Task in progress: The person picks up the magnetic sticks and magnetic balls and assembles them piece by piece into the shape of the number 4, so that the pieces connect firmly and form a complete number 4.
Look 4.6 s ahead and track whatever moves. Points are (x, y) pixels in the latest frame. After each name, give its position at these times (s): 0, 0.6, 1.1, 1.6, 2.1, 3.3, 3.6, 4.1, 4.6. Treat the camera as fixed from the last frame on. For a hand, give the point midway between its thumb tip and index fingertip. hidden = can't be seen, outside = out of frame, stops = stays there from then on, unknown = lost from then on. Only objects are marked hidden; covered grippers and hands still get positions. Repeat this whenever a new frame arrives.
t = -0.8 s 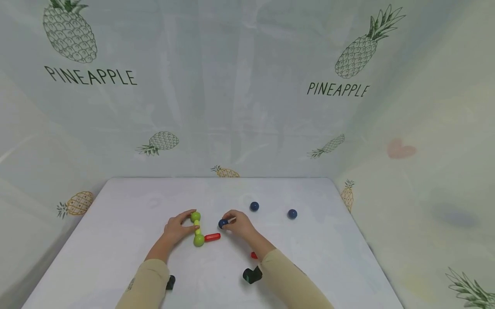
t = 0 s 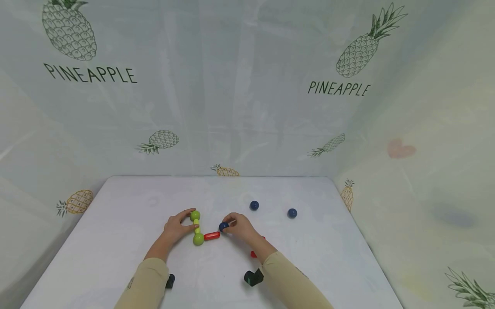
left hand: (195, 220) (195, 220) (195, 220) (196, 220) (195, 220) (193, 226) (194, 233) (194, 240) (196, 240)
right hand: (222, 230) (224, 233) (224, 235) (224, 236) (223, 239) (237, 236) (244, 235) (251, 238) (254, 244)

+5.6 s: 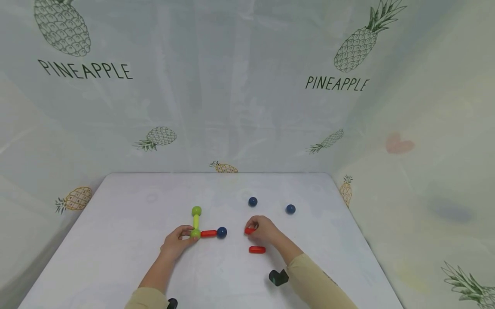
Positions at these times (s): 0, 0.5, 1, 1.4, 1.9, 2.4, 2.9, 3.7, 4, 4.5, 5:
red magnetic stick: (251, 231) (242, 223) (234, 217) (228, 215) (226, 218) (224, 217) (221, 217) (221, 220) stops
right hand: (249, 236) (239, 227) (230, 221) (226, 219) (223, 217) (222, 216) (219, 216) (220, 218) (220, 219) (222, 219) (230, 216)

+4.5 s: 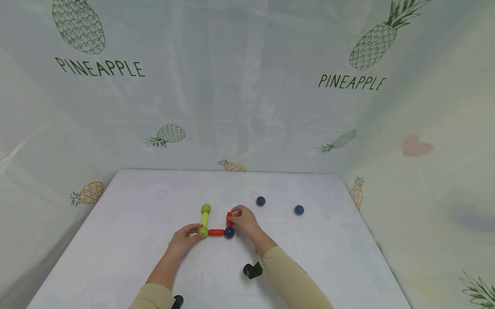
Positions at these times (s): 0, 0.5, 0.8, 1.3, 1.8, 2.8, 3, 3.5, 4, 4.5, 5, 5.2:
blue magnetic ball: (261, 201) (261, 201) (261, 201) (261, 201) (261, 202) (259, 201) (259, 201) (259, 202) (254, 203) (248, 205) (242, 206) (240, 207)
right hand: (230, 218) (238, 215) (245, 213) (255, 210) (261, 206) (260, 203) (260, 203) (260, 203) (255, 205) (249, 205) (243, 207) (241, 208)

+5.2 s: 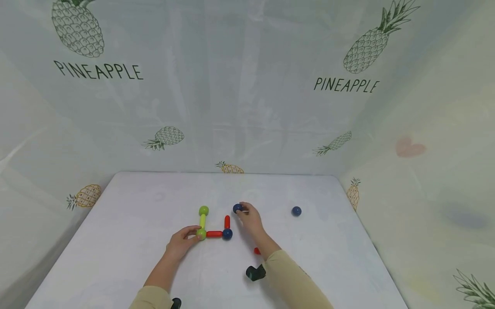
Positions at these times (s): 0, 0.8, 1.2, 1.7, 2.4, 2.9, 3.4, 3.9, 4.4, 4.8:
blue magnetic ball: (237, 209) (230, 209) stops
right hand: (239, 209) (231, 210) stops

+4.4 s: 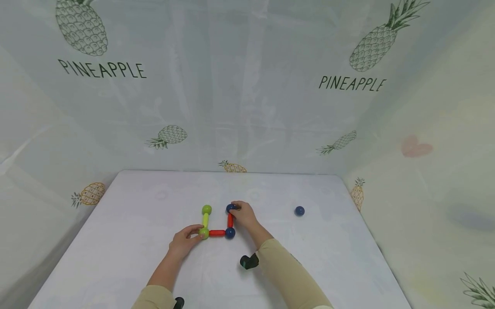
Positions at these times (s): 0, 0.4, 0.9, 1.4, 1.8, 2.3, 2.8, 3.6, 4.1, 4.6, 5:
red magnetic stick: hidden hidden (265, 252) (265, 252) (265, 252) (265, 252) (265, 252) (263, 251) (263, 252) (260, 251) (252, 251)
right hand: (230, 209) (230, 210) (235, 210) (244, 213) (249, 218) (255, 228) (257, 241) (259, 258) (261, 259) (256, 257) (249, 257)

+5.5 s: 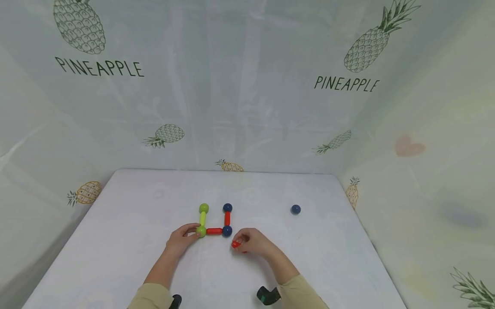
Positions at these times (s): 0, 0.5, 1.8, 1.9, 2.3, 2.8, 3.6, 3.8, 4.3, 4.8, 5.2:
red magnetic stick: (237, 245) (232, 247) (227, 246) stops
right hand: (234, 250) (228, 247) (228, 244) (228, 244) (228, 244) (227, 243) (235, 239) (240, 236) (257, 229) (272, 221) (281, 217)

